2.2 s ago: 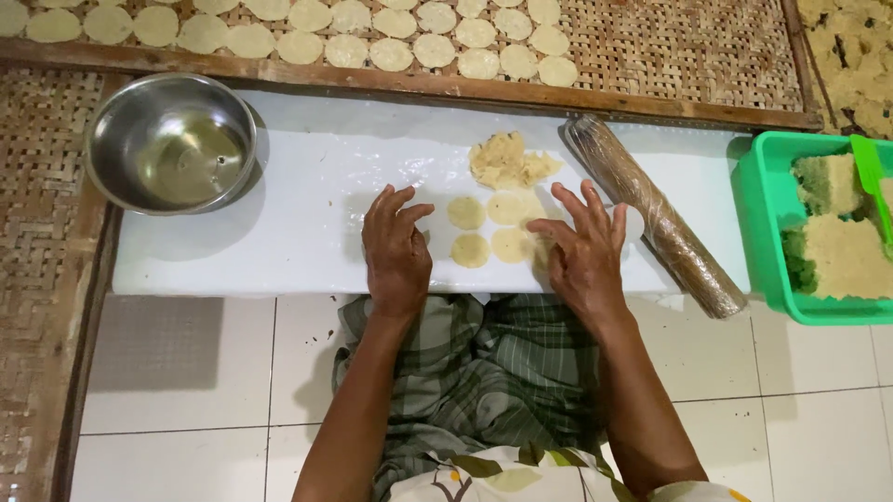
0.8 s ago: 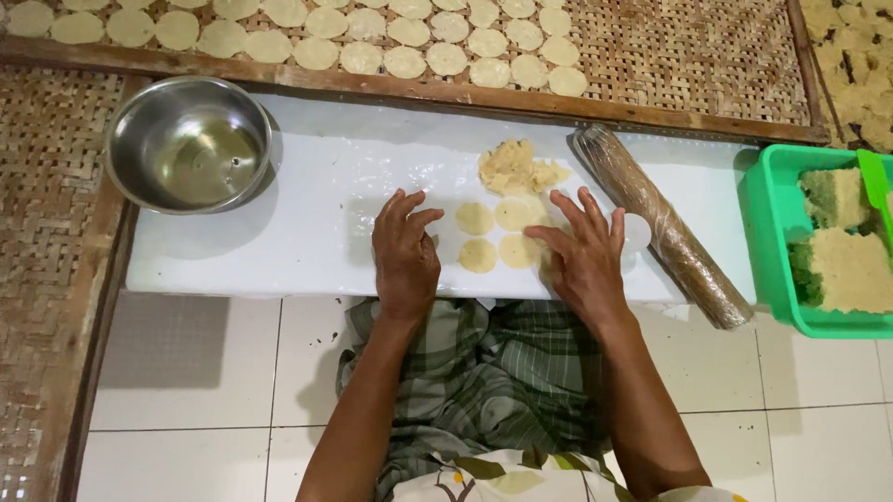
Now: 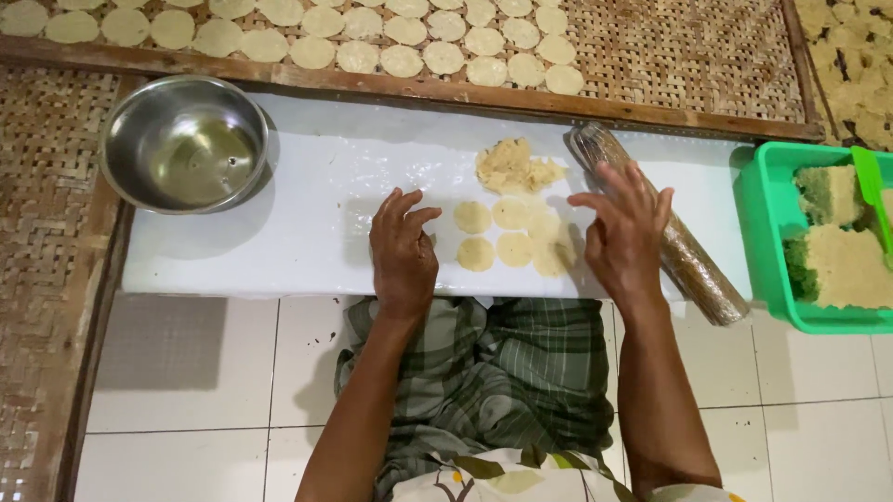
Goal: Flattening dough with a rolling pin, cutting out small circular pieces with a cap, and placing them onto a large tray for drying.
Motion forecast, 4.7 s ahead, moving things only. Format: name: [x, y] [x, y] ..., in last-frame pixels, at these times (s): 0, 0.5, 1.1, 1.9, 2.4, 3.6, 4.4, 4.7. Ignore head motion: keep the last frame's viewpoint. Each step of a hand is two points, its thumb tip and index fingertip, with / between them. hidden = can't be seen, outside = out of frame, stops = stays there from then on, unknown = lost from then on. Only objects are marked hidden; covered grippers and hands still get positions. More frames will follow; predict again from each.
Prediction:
right hand: [606, 223]/[574, 208] [561, 232]/[539, 213] [575, 224]/[551, 216] [557, 232]/[532, 220] [561, 205]/[542, 194] [617, 237]/[575, 222] [562, 255]/[541, 237] [577, 259]/[564, 256]

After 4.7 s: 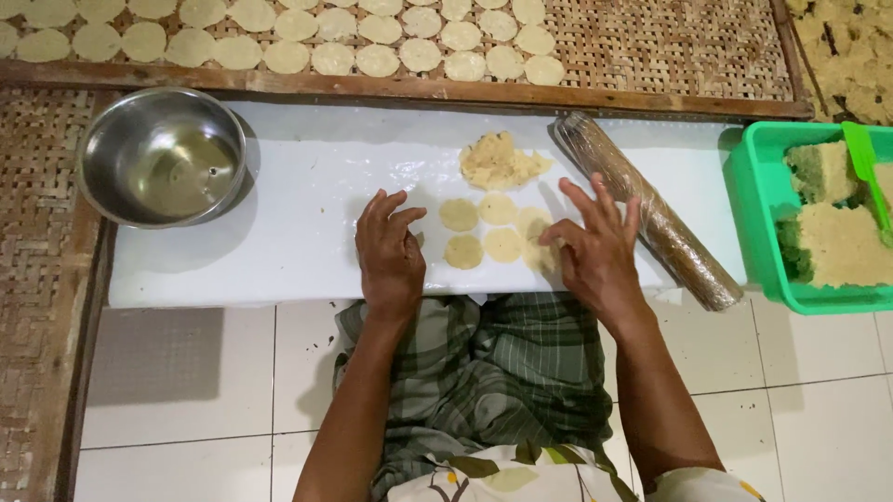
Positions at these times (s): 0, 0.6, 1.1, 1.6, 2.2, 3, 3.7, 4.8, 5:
right hand: [563, 246]/[550, 244] [613, 261]/[583, 248] [589, 256]/[559, 234] [624, 263]/[596, 249] [533, 154]/[520, 144] [536, 148]/[517, 141] [592, 205]/[586, 196] [491, 260]/[491, 242] [462, 273]/[462, 247]

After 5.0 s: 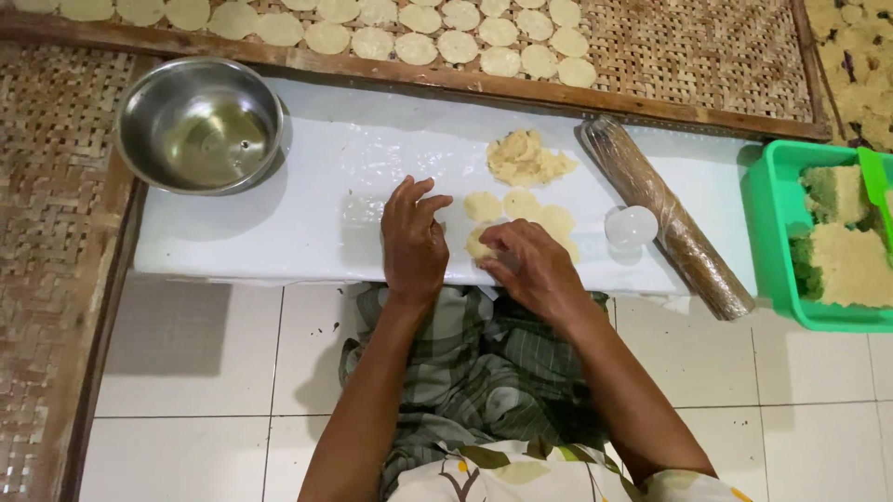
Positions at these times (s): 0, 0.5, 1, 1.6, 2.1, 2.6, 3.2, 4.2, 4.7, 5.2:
round dough disc: [480, 244] [477, 239] [487, 238] [484, 248] [483, 250] [482, 249] [499, 223] [557, 230] [591, 211] [651, 102]
left hand: [428, 223]/[445, 200] [430, 225]/[443, 202] [428, 224]/[443, 203] [426, 226]/[444, 202] [426, 224]/[444, 204] [422, 225]/[438, 196] [463, 211]/[481, 200] [552, 195]/[550, 165] [574, 180]/[557, 147] [440, 204]/[440, 181]
right hand: [484, 265]/[487, 240] [488, 249]/[474, 220] [505, 240]/[484, 214] [505, 236]/[489, 192] [480, 241]/[461, 204] [488, 250]/[475, 240] [525, 234]/[515, 219] [586, 236]/[580, 212] [617, 213]/[615, 203] [669, 98]/[664, 79]

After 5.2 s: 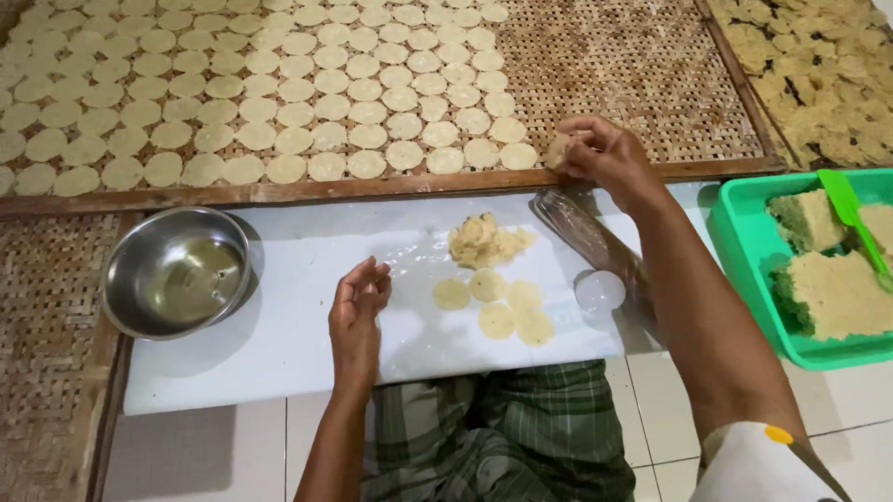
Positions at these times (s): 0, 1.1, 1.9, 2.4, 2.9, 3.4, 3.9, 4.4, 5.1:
round dough disc: [451, 294] [451, 294] [451, 294] [451, 294] [451, 294] [438, 281] [435, 281] [435, 277] [434, 267]
left hand: [370, 284]/[371, 261] [379, 292]/[381, 271] [376, 290]/[379, 270] [372, 287]/[375, 266] [366, 286]/[370, 262] [366, 287]/[368, 265] [366, 288]/[368, 265] [367, 284]/[370, 263] [370, 271]/[398, 244]
right hand: [570, 145]/[562, 130] [564, 133]/[559, 119] [568, 149]/[557, 129] [550, 151]/[550, 119] [456, 294]/[451, 277] [443, 291]/[427, 278] [444, 283]/[423, 271] [439, 284]/[407, 261] [453, 255]/[436, 235]

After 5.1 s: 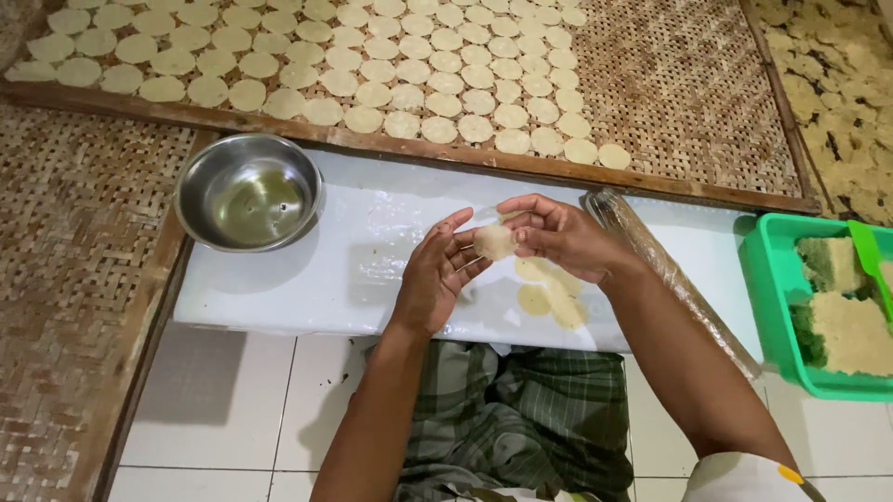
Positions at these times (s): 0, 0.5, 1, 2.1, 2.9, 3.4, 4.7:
round dough disc: [494, 243] [509, 237] [622, 154] [615, 131] stops
left hand: [444, 229]/[467, 213] [470, 230]/[484, 211] [445, 259]/[447, 237] [446, 260]/[453, 241] [442, 257]/[450, 240] [434, 255]/[443, 238] [434, 258]/[442, 244]
right hand: [520, 232]/[503, 212] [533, 232]/[517, 208] [641, 145]/[631, 130] [637, 124]/[625, 118] [629, 140]/[632, 113] [570, 305]/[570, 290] [599, 291]/[587, 275]

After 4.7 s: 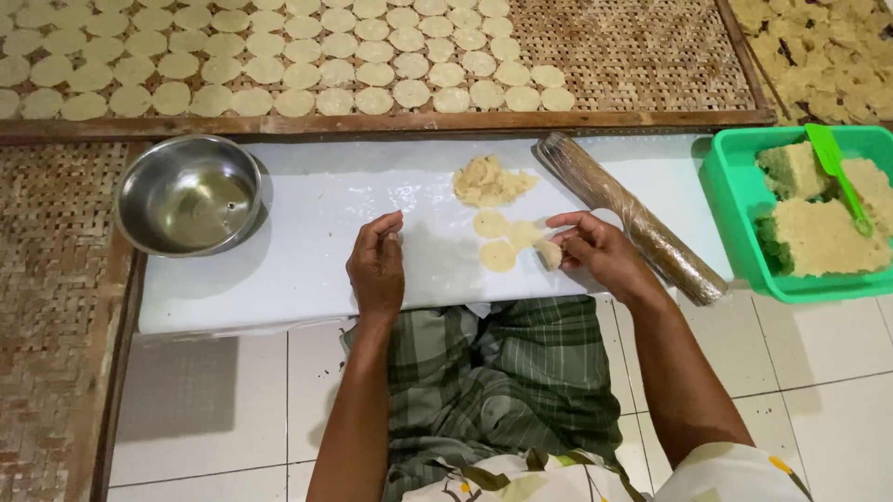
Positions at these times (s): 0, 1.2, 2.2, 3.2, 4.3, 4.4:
round dough disc: [548, 254] [551, 63] [544, 56] [543, 47] stops
right hand: [563, 240]/[550, 225] [572, 51]/[566, 45] [567, 45]/[561, 39] [573, 49]/[568, 23] [533, 232]/[524, 223] [530, 232]/[527, 223]

